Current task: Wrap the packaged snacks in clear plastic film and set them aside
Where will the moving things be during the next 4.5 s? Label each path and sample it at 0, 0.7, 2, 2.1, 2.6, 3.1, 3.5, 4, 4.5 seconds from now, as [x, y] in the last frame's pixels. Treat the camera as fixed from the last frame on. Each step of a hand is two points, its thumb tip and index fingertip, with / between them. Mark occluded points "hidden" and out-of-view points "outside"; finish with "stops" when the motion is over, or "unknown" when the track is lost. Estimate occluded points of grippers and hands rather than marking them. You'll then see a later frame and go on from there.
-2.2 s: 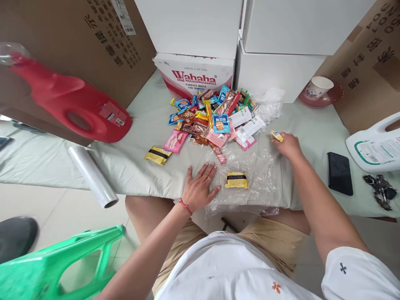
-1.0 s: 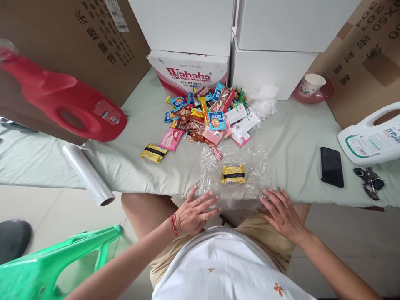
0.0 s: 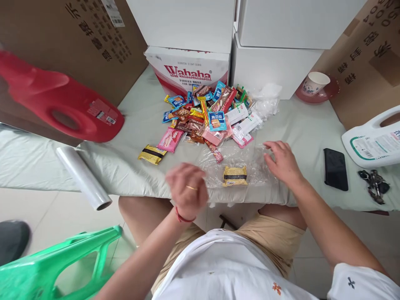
yellow snack packet with black stripe: [235, 174] [238, 174] [234, 175] [237, 176] [241, 177] [239, 178] [226, 170] [227, 170] [221, 173]
clear plastic film sheet: [241, 171] [229, 170] [247, 174] [249, 174] [248, 176] [247, 178] [229, 166] [229, 168] [222, 172]
left hand: [203, 178]/[208, 170] [236, 180]/[243, 174] [231, 176]/[227, 179] [235, 175]/[237, 179] [238, 184]/[243, 178] [231, 188]/[242, 178] [233, 198]/[240, 189] [221, 167]/[219, 164] [217, 165]/[219, 156]
right hand: [263, 155]/[259, 147] [237, 165]/[236, 167] [236, 184]/[224, 184] [237, 186]/[225, 185] [258, 165]/[259, 160] [253, 171]/[259, 177] [230, 164]/[230, 170] [222, 202]/[214, 188] [229, 181]/[217, 173]

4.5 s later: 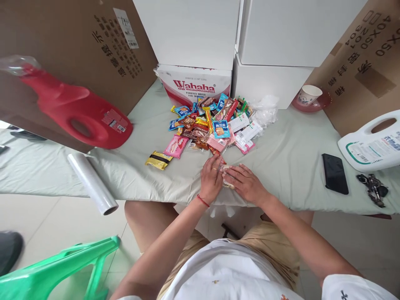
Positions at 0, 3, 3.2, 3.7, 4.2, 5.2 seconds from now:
yellow snack packet with black stripe: [226, 175] [319, 119] stops
clear plastic film sheet: hidden [268, 112] [276, 125] [242, 162] [234, 166] [250, 165]
crumpled plastic film wad: hidden hidden [273, 134] [271, 137] [265, 127] [272, 127]
right hand: [234, 184]/[222, 176] [276, 116]/[275, 116] [285, 124]/[284, 125] [257, 156]/[256, 158] [260, 135]/[264, 123] [276, 150]/[277, 152]

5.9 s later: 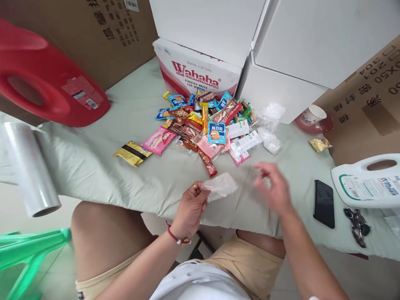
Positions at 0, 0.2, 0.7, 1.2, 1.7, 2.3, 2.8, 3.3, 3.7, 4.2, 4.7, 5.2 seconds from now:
clear plastic film sheet: [220, 186] [230, 200] [239, 192] [245, 192] [238, 195] [237, 197] [237, 194] [234, 193] [221, 203] [232, 205] [235, 204] [237, 202]
left hand: [214, 186]/[207, 191] [231, 194]/[221, 199] [209, 178]/[205, 180] [236, 184]/[233, 189] [242, 189]/[237, 192] [233, 187]/[228, 195] [211, 183]/[202, 184] [211, 180]/[202, 180] [201, 182]/[197, 187] [218, 210]/[216, 206] [216, 199]/[215, 199] [220, 193]/[219, 198]
right hand: [256, 176]/[254, 162] [240, 201]/[237, 195] [258, 183]/[258, 185] [245, 191]/[244, 188] [240, 196]/[238, 193] [242, 189]/[241, 190] [264, 192]/[265, 193] [231, 212]/[235, 199] [219, 198]/[220, 200] [223, 204]/[217, 200] [221, 203]/[220, 200] [223, 201]/[223, 199]

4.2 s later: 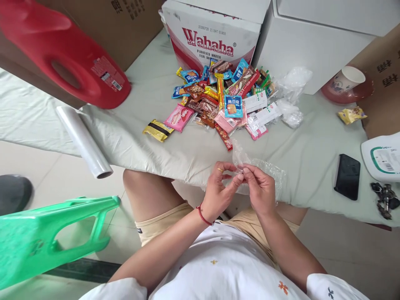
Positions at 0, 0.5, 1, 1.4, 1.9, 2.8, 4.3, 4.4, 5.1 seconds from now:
clear plastic film sheet: [253, 171] [255, 171] [257, 168] [257, 167] [241, 174] [255, 160] [243, 173] [245, 172] [237, 170]
left hand: [240, 174]/[237, 171] [237, 166]/[235, 167] [241, 161]/[239, 166] [240, 161]/[238, 164] [209, 150]/[206, 157] [230, 169]/[239, 166] [223, 167]/[223, 152] [222, 169]/[223, 153] [218, 169]/[222, 156]
right hand: [245, 170]/[238, 167] [241, 170]/[240, 168] [244, 168]/[243, 167] [247, 167]/[245, 167] [270, 166]/[270, 170] [283, 146]/[284, 149] [260, 176]/[261, 160] [271, 174]/[269, 162] [230, 138]/[233, 134]

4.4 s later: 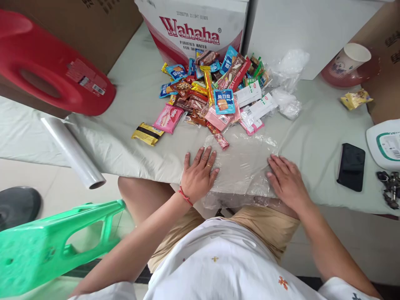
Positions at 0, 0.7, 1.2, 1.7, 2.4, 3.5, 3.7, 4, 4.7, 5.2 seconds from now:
clear plastic film sheet: [241, 171] [231, 171] [231, 171] [231, 171] [231, 171] [231, 171] [232, 169] [234, 162] [235, 155] [235, 178]
red snack bar: [218, 137] [219, 130] [267, 113] [231, 164] [236, 165] stops
long yellow snack bar: [209, 85] [209, 85] [209, 85] [209, 85] [207, 88] [232, 158] stops
left hand: [217, 169]/[217, 152] [213, 169]/[216, 155] [209, 163]/[212, 147] [209, 162]/[213, 147] [207, 162]/[211, 147] [204, 201]/[216, 197] [201, 188]/[212, 186] [205, 170]/[206, 158] [200, 155]/[200, 158] [181, 187]/[191, 191]
right hand: [269, 171]/[267, 158] [223, 135]/[227, 131] [270, 123]/[271, 116] [235, 163]/[234, 158] [209, 102]/[211, 94] [267, 200]/[257, 191] [268, 193]/[260, 189] [272, 161]/[268, 163] [268, 149]/[268, 151] [292, 189]/[276, 180]

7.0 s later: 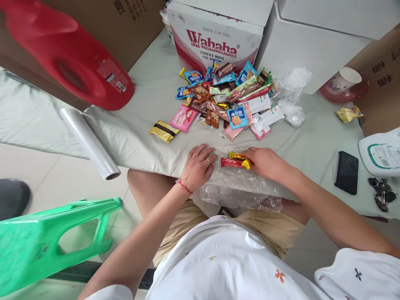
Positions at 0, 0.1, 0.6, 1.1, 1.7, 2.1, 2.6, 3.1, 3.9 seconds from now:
clear plastic film sheet: [241, 182] [241, 182] [241, 182] [241, 182] [241, 182] [241, 182] [241, 182] [245, 171] [252, 174]
red snack bar: [233, 163] [233, 163] [233, 163] [233, 164] [231, 163] [236, 165] [242, 168] stops
long yellow snack bar: [236, 156] [236, 156] [236, 156] [233, 157] [231, 158] [236, 160] [243, 162] stops
long yellow snack bar: [244, 162] [244, 160] [255, 160] [237, 156] [235, 155] [236, 155] [244, 157] stops
left hand: [211, 164]/[218, 157] [211, 165]/[218, 158] [225, 171]/[231, 153] [219, 171]/[219, 149] [217, 171]/[218, 148] [217, 172]/[218, 149] [214, 172]/[218, 149] [205, 187]/[217, 187] [223, 178]/[232, 181]
right hand: [247, 164]/[240, 158] [253, 161]/[244, 154] [265, 162]/[261, 162] [238, 165]/[235, 152] [232, 167]/[228, 152] [240, 165]/[234, 151] [250, 161]/[245, 150] [292, 199]/[280, 186] [258, 145]/[254, 146]

